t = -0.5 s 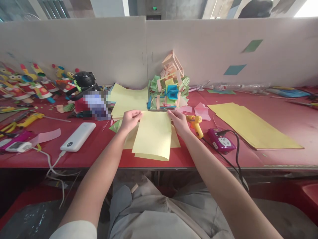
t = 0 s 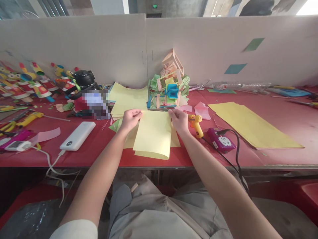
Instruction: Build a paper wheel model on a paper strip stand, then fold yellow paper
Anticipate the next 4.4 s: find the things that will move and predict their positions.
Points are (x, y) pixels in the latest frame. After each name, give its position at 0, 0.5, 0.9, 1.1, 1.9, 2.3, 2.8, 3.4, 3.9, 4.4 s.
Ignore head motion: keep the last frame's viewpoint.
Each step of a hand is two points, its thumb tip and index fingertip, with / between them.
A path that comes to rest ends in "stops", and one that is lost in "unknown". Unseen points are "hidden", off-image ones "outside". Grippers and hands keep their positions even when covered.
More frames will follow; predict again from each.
folded pale yellow paper sheet: (154, 134) (155, 131) (161, 135) (165, 140) (161, 156) (150, 144) (145, 138) (144, 132) (143, 129) (140, 131)
left hand: (146, 113)/(143, 112) (144, 111)/(140, 111) (144, 117)/(142, 116) (145, 125)/(145, 122) (155, 124)/(152, 126) (145, 117)/(143, 119) (137, 114)/(135, 116) (132, 112)/(131, 114) (145, 116)/(147, 109) (149, 117)/(150, 120)
right hand: (168, 109)/(168, 114) (166, 112)/(166, 115) (168, 112)/(167, 115) (165, 115)/(166, 119) (155, 127)/(158, 131) (157, 127)/(157, 130) (157, 125)/(167, 129) (160, 119)/(168, 124) (161, 119)/(164, 123) (161, 118)/(163, 122)

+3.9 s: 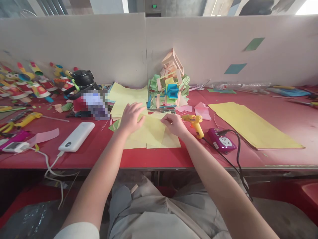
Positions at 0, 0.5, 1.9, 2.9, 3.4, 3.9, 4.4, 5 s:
folded pale yellow paper sheet: (143, 129) (140, 132) (151, 121) (151, 132) (150, 132) (146, 134) stops
left hand: (144, 117)/(147, 110) (149, 117)/(150, 120) (140, 113)/(139, 111) (142, 116)/(142, 115) (137, 117)/(140, 114) (142, 125)/(145, 117) (141, 122)/(145, 118) (142, 121)/(145, 119)
right hand: (161, 120)/(164, 123) (161, 118)/(163, 123) (164, 112)/(166, 119) (165, 113)/(165, 116) (167, 117)/(169, 112) (168, 119)/(165, 113) (168, 122)/(165, 112) (168, 125)/(163, 121)

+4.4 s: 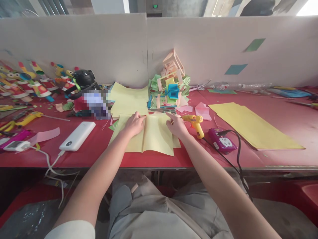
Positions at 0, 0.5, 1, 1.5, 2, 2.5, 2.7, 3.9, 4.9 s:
folded pale yellow paper sheet: (145, 134) (144, 134) (148, 130) (132, 130) (142, 116) (152, 123) (156, 139) (141, 136) (150, 126)
left hand: (142, 121)/(145, 118) (142, 121)/(145, 119) (141, 117)/(144, 114) (133, 107)/(141, 111) (133, 115)/(136, 103) (139, 115)/(135, 102) (148, 112)/(152, 108) (141, 120)/(142, 120) (128, 119)/(126, 120)
right hand: (168, 122)/(165, 112) (168, 125)/(164, 121) (167, 113)/(161, 107) (153, 130)/(145, 123) (158, 116)/(154, 119) (162, 114)/(161, 117) (156, 121)/(160, 126) (156, 121)/(154, 124) (170, 114)/(166, 116)

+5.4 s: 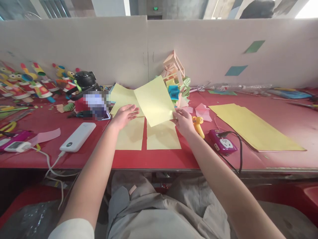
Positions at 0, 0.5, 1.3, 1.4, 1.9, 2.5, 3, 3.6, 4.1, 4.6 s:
folded pale yellow paper sheet: (155, 102) (151, 115) (155, 126) (155, 125) (151, 133) (149, 136) (149, 136) (147, 134) stops
left hand: (136, 104)/(136, 107) (137, 107)/(139, 110) (147, 110)/(148, 120) (151, 114)/(149, 120) (127, 118)/(126, 111) (146, 124)/(148, 122) (146, 125)/(148, 123) (144, 122)/(144, 121) (142, 125)/(145, 119) (143, 125)/(145, 119)
right hand: (172, 112)/(174, 111) (165, 117)/(167, 114) (165, 112)/(149, 117) (167, 109)/(154, 114) (165, 124)/(164, 117) (169, 123)/(169, 119) (170, 127)/(173, 128) (166, 122)/(168, 122) (167, 123)/(169, 117) (165, 121)/(170, 115)

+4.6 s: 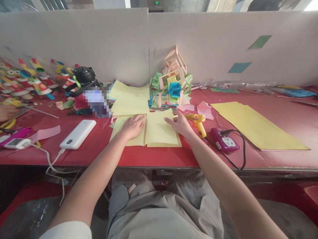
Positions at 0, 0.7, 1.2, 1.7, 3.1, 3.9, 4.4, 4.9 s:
folded pale yellow paper sheet: (147, 129) (146, 127) (146, 127) (152, 127) (161, 127) (163, 129) (163, 129) hidden
pale yellow half-sheet stack: (133, 138) (133, 138) (133, 138) (133, 138) (133, 138) (130, 133) (129, 130) (157, 133)
right hand: (166, 119)/(171, 113) (166, 120)/(170, 113) (166, 124)/(168, 114) (165, 125)/(170, 113) (171, 134)/(166, 119) (172, 132)/(175, 121) (166, 128)/(167, 126) unknown

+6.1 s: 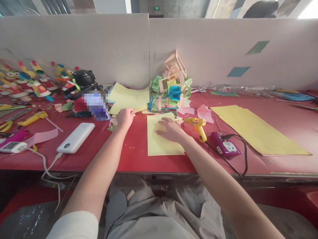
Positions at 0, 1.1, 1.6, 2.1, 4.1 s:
large pale yellow paper sheet: (130, 100) (149, 126) (151, 128) (150, 124) (158, 130)
left hand: (134, 112)/(134, 114) (132, 111)/(122, 103) (134, 116)/(129, 108) (128, 111)/(126, 112) (150, 122)/(144, 112)
right hand: (157, 130)/(157, 123) (169, 118)/(169, 115) (168, 118)/(168, 116) unknown

